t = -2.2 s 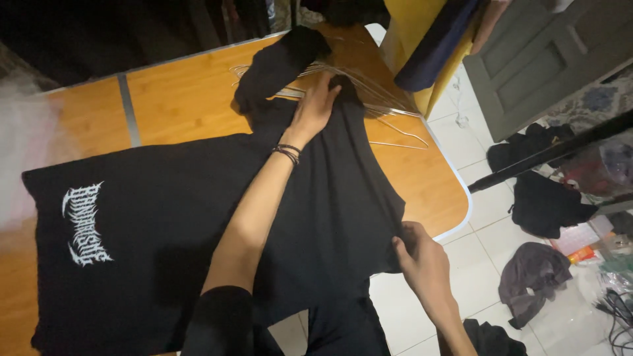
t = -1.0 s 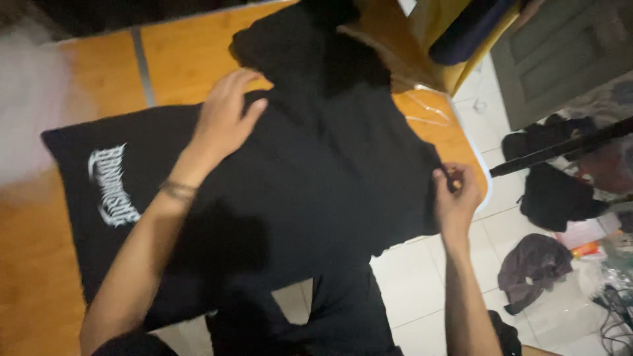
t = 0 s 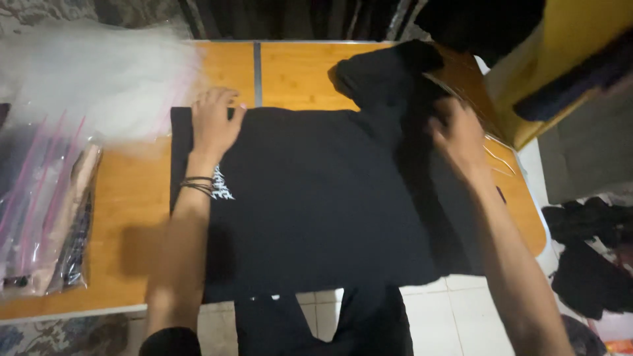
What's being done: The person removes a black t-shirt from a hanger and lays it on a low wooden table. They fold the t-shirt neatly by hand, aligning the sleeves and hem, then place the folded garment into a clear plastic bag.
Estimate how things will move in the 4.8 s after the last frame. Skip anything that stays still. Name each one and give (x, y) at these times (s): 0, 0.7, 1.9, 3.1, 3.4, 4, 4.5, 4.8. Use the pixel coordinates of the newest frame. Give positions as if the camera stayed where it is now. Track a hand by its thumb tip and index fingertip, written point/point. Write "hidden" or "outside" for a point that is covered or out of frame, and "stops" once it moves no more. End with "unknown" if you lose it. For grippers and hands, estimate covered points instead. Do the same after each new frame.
black t-shirt with white logo: (336, 198) (330, 188) (320, 184) (326, 181) (325, 184) (328, 172) stops
left hand: (243, 107)/(235, 97) (235, 101)/(229, 103) (214, 142)/(203, 118) (168, 64)/(167, 62) (172, 70)/(164, 66) (191, 78)/(193, 72) (255, 92)/(255, 69) (322, 118)/(316, 92)
right hand: (435, 122)/(445, 105) (420, 33)/(428, 22) (424, 48)/(432, 39) (415, 77)/(421, 71) (431, 62)/(437, 55) (459, 21)/(466, 12) (367, 100)/(377, 75) (390, 114)/(403, 94)

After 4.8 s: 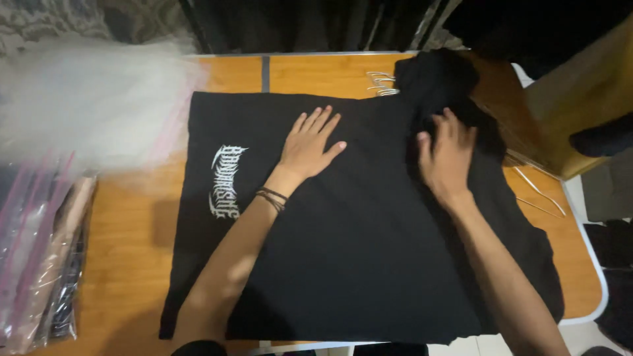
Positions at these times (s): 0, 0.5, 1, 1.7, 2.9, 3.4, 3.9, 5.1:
black t-shirt with white logo: (351, 208) (349, 213) (336, 200) (352, 206) (352, 206) (352, 206) (365, 211) (366, 202)
left hand: (345, 144)/(338, 115) (421, 83)/(416, 61) (437, 68)/(439, 53) (334, 102)/(336, 82) (260, 210)/(247, 175) (223, 297)/(190, 266) (221, 299)/(196, 268) (209, 330)/(205, 310)
right hand: (420, 140)/(435, 118) (480, 131)/(503, 116) (501, 127)/(508, 120) (495, 126)/(519, 116) (472, 211)/(493, 186) (504, 302)/(538, 304) (551, 313)/(550, 319) (505, 310)/(563, 319)

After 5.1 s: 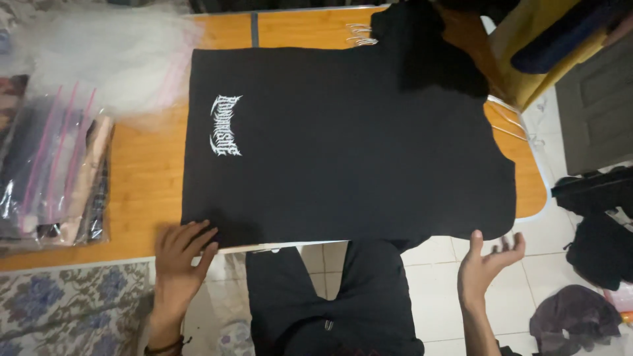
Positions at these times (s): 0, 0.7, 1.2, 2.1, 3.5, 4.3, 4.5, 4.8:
black t-shirt with white logo: (351, 143) (352, 148) (350, 150) (345, 148) (345, 121) (356, 123) stops
left hand: (216, 244)/(212, 228) (210, 236)/(204, 219) (192, 256)/(194, 235) (189, 229)/(189, 216) (204, 161)/(189, 135) (462, 229)/(438, 205) (444, 209)/(439, 197) (380, 170)/(367, 132)
right hand: (475, 232)/(523, 235) (503, 240)/(485, 243) (526, 223)/(515, 214) (541, 192)/(528, 187) (481, 133)/(473, 134) (484, 156)/(484, 149) (497, 156)/(494, 151) (489, 157)/(506, 147)

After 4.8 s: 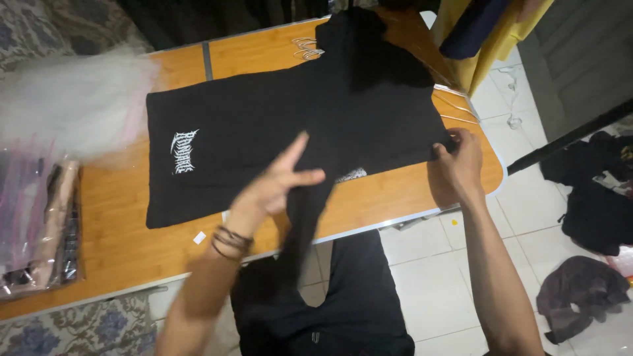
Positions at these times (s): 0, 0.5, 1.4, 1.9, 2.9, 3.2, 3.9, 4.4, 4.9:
black t-shirt with white logo: (302, 129) (307, 129) (297, 130) (298, 134) (285, 130) (283, 131) (283, 133) (299, 128) (299, 128)
left hand: (321, 173)/(312, 138) (278, 86)/(267, 33) (297, 6)/outside (297, 131)/(303, 114) (197, 210)/(194, 196) (182, 223)/(182, 214) (190, 225)/(185, 222) (232, 194)/(205, 168) (233, 193)/(205, 167)
right hand: (437, 143)/(451, 131) (433, 148)/(449, 140) (435, 145)/(453, 137) (434, 146)/(451, 138) (303, 189)/(299, 175) (302, 191)/(298, 177) (302, 197)/(302, 186) (355, 174)/(357, 150) (410, 154)/(429, 131)

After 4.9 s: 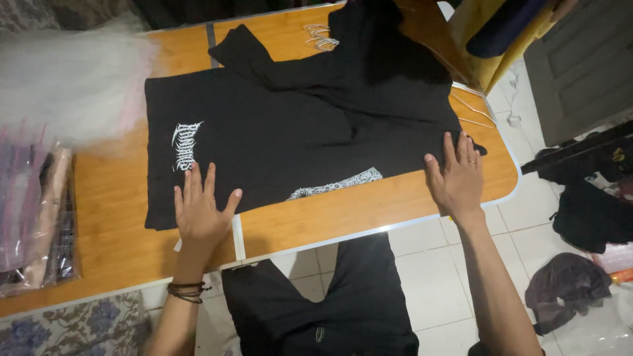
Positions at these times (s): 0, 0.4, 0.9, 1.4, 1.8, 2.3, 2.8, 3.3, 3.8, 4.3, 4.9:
black t-shirt with white logo: (312, 124) (312, 124) (303, 126) (308, 127) (311, 126) (310, 127) (306, 129) stops
left hand: (239, 193)/(210, 164) (262, 155)/(243, 121) (259, 71)/(256, 62) (265, 5)/(266, 27) (239, 89)/(247, 55) (205, 191)/(198, 185) (180, 193)/(181, 187) (163, 169)/(161, 162) (169, 196)/(159, 163) (167, 179)/(162, 150) (255, 181)/(247, 151)
right hand: (428, 158)/(448, 135) (423, 157)/(455, 136) (430, 158)/(461, 137) (423, 154)/(453, 127) (395, 129)/(395, 112) (414, 151)/(406, 137) (417, 154)/(412, 148) (415, 161)/(410, 152) (412, 166)/(410, 154) (415, 149)/(423, 133) (373, 144)/(377, 117)

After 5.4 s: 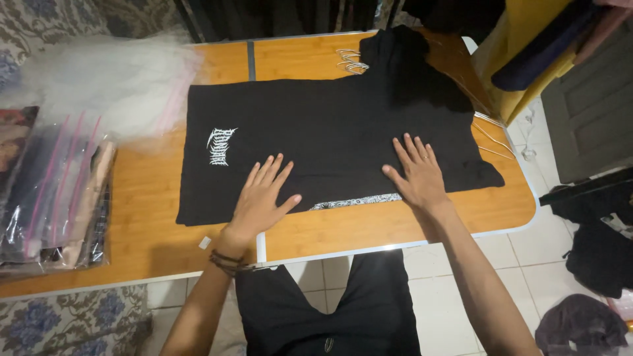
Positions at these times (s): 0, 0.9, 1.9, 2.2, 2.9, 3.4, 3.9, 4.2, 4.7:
black t-shirt with white logo: (334, 141) (335, 157) (326, 184) (326, 184) (326, 184) (326, 184) (326, 184) (326, 184) (319, 183)
bunch of wire hangers: (487, 123) (487, 123) (487, 123) (487, 123) (438, 84) (430, 80) (427, 72) (431, 78) (431, 78)
left hand: (298, 197)/(289, 163) (231, 225)/(235, 211) (280, 253)/(274, 231) (378, 203)/(375, 180) (423, 189)/(422, 161) (423, 189)/(422, 161) (424, 190)/(423, 162) (424, 183)/(424, 166) (419, 179)/(424, 168)
right hand: (387, 168)/(398, 139) (431, 207)/(432, 193) (491, 188)/(495, 170) (486, 169)/(489, 164) (462, 123)/(466, 118) (466, 115)/(472, 114) (445, 101)/(456, 99) (406, 85)/(420, 80) (386, 70)/(394, 68)

